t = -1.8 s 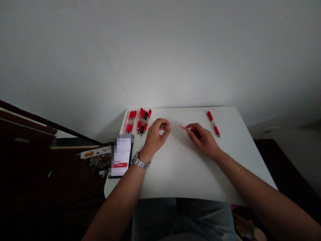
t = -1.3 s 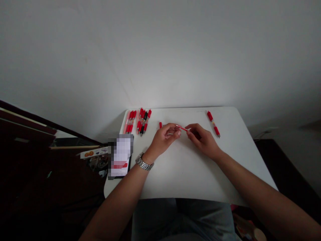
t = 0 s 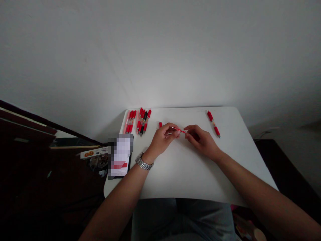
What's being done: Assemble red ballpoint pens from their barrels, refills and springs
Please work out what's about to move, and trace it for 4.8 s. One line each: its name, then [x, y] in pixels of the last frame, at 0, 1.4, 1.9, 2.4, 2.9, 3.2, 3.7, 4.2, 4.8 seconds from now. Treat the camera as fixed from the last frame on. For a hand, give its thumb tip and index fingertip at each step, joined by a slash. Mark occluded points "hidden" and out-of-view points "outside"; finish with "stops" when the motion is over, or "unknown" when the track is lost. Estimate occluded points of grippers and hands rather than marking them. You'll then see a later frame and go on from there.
thin red ink refill: [181, 131] [168, 120] [174, 121] [174, 124] [174, 124] [173, 123] [171, 122] [168, 121] [166, 121]
left hand: [181, 132]/[179, 131] [172, 125]/[171, 117] [171, 131]/[176, 128] [174, 133]/[179, 130] [177, 135]/[180, 130] [177, 135]/[180, 132] [176, 135]/[179, 131] [176, 132]/[178, 127] [180, 135]/[182, 133]

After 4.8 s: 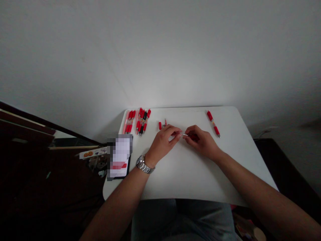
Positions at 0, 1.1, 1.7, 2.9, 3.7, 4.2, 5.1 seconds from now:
clear pen barrel with red grip: [186, 135] [185, 130] [188, 127] [190, 127] stops
left hand: [180, 135]/[182, 133] [175, 129]/[176, 128] [175, 129]/[175, 127] [175, 132]/[178, 127] [177, 134]/[180, 129] stops
right hand: [185, 139]/[187, 134] [187, 133]/[188, 128] [190, 130]/[189, 128] [192, 128]/[191, 127] stops

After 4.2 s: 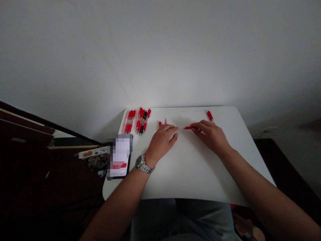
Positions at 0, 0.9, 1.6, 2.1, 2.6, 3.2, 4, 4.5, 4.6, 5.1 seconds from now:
thin red ink refill: hidden [178, 129] [179, 128] [177, 129] [177, 129] [174, 127] stops

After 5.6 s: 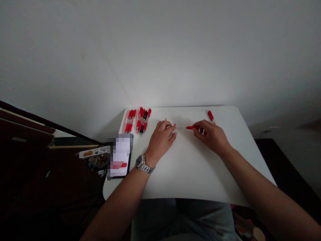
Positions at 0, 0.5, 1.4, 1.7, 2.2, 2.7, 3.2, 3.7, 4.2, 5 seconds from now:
clear pen barrel with red grip: [192, 128] [191, 128] [197, 123] [194, 124] [191, 127] stops
left hand: [176, 133]/[178, 128] [177, 134]/[178, 130] [176, 131]/[177, 131] [176, 131]/[176, 132] [174, 130]/[174, 131] [173, 129]/[173, 131] [173, 129]/[172, 131] stops
right hand: [194, 130]/[194, 129] [193, 130]/[192, 129] [198, 126]/[197, 123] [196, 129]/[195, 125] [194, 130]/[192, 126] [192, 130]/[191, 127] [191, 130]/[192, 126] [191, 129]/[199, 134] [189, 134]/[196, 138] [192, 128]/[198, 133]

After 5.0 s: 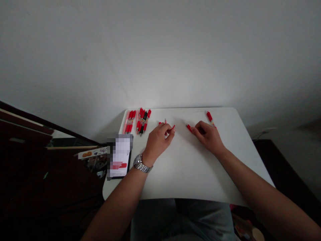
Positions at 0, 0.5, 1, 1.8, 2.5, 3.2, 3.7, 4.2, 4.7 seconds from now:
left hand: [174, 131]/[171, 135] [173, 130]/[172, 132] [174, 130]/[172, 133] [173, 130]/[174, 128] [175, 133]/[177, 131] [177, 134]/[178, 133] [174, 131]/[175, 130] [175, 133]/[176, 127] [176, 133]/[177, 127]
right hand: [191, 129]/[197, 133] [191, 128]/[192, 125] [190, 130]/[189, 127] [190, 130]/[188, 129] [188, 133]/[186, 132] [187, 135]/[185, 134] [188, 134]/[187, 133] [190, 132]/[189, 131] [190, 132]/[189, 131]

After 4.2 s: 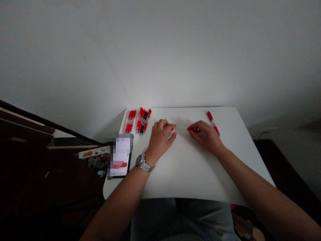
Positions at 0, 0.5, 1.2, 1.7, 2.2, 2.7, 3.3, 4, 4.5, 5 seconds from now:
left hand: [175, 133]/[176, 126] [176, 132]/[177, 127] [177, 134]/[177, 130] [177, 135]/[176, 131] [172, 131]/[172, 126] [172, 127]/[175, 126] [175, 128]/[174, 127] [177, 130]/[178, 128] [173, 127]/[175, 126] [173, 131]/[173, 127]
right hand: [190, 131]/[189, 130] [190, 131]/[189, 130] [190, 131]/[189, 130] [190, 131]/[189, 130] [189, 132]/[188, 131] [188, 133]/[188, 132] [188, 133]/[188, 132] [188, 133]/[186, 132] [189, 132]/[189, 130] [195, 126]/[198, 125]

